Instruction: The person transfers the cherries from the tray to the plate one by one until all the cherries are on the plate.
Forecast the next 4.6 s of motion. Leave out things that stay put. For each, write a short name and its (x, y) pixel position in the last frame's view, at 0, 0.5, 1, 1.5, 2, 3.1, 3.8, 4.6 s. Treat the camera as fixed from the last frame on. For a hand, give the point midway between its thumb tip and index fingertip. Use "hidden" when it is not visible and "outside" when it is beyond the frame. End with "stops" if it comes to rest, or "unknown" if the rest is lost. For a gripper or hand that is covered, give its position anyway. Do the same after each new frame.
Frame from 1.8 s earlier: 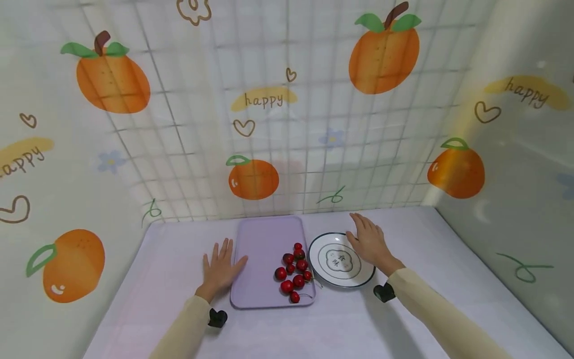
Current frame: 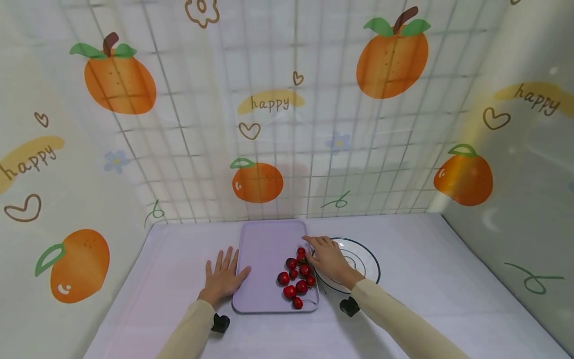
small red cherry: (301, 251) (301, 251) (302, 251) (303, 251) (304, 251) (322, 245) (333, 251) (328, 247)
right hand: (321, 243) (314, 245) (316, 250) (319, 250) (320, 253) (335, 244) (347, 248) (341, 245)

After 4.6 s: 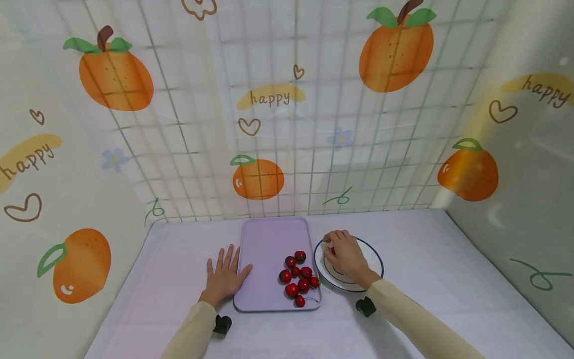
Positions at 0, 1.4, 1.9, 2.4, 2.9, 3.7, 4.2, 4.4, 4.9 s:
small red cherry: (330, 244) (341, 259) stops
red cherry: (300, 256) (300, 256) (301, 254) (305, 248) (317, 242) (329, 245) (328, 243) (331, 248) (331, 249)
right hand: (343, 242) (317, 254) (318, 253) (321, 247) (331, 241) (343, 242) (343, 240) (341, 240) (330, 241)

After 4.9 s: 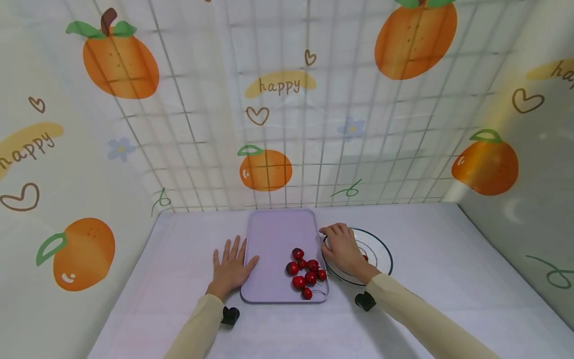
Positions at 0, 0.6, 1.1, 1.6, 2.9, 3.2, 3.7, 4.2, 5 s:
red cherry: (351, 243) (366, 244) stops
dark red cherry: (298, 254) (298, 254) (298, 252) (298, 252) (311, 235) (314, 233) (328, 232) (335, 235) (337, 239)
right hand: (338, 235) (316, 241) (309, 248) (310, 249) (324, 233) (327, 231) (340, 230) (348, 234) (350, 236)

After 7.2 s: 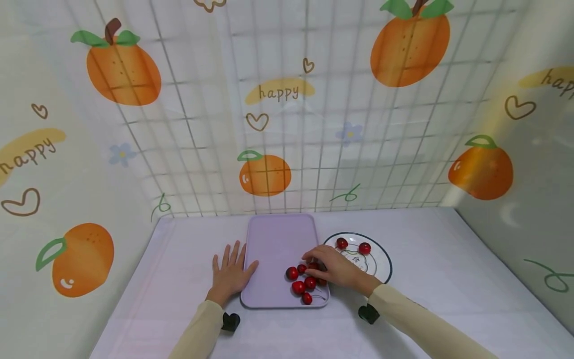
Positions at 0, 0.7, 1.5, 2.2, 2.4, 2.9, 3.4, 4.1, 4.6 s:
red cherry: (313, 266) (312, 258) (317, 249) (326, 251) (328, 250) (331, 250) (332, 252) stops
right hand: (322, 263) (322, 258) (326, 249) (335, 251) (337, 249) (339, 249) (339, 247) (320, 252) (309, 263)

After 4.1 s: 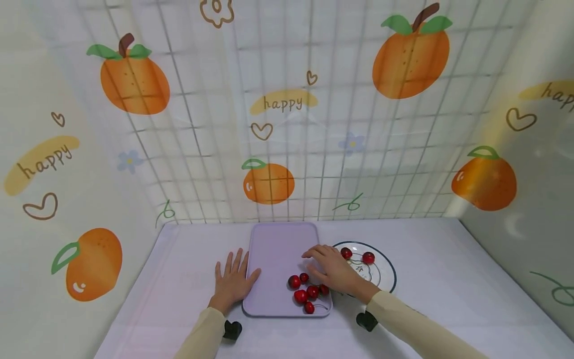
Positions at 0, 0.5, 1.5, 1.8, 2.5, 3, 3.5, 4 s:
large red cherry: (294, 282) (294, 282) (295, 272) (296, 267) (315, 252) (329, 247) (337, 248) (341, 252)
right hand: (322, 259) (312, 271) (312, 270) (314, 266) (331, 251) (345, 246) (353, 247) (357, 249)

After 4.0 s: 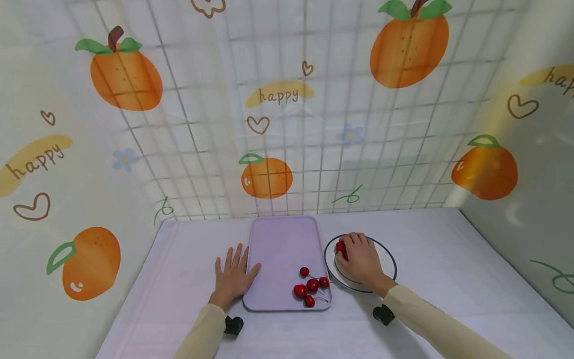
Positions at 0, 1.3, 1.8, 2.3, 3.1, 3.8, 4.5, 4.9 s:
small red cherry: (324, 282) (324, 282) (324, 282) (323, 279) (322, 267) (320, 259) (342, 251) (347, 252)
right hand: (357, 243) (333, 262) (333, 271) (336, 278) (336, 265) (334, 256) (350, 247) (356, 248)

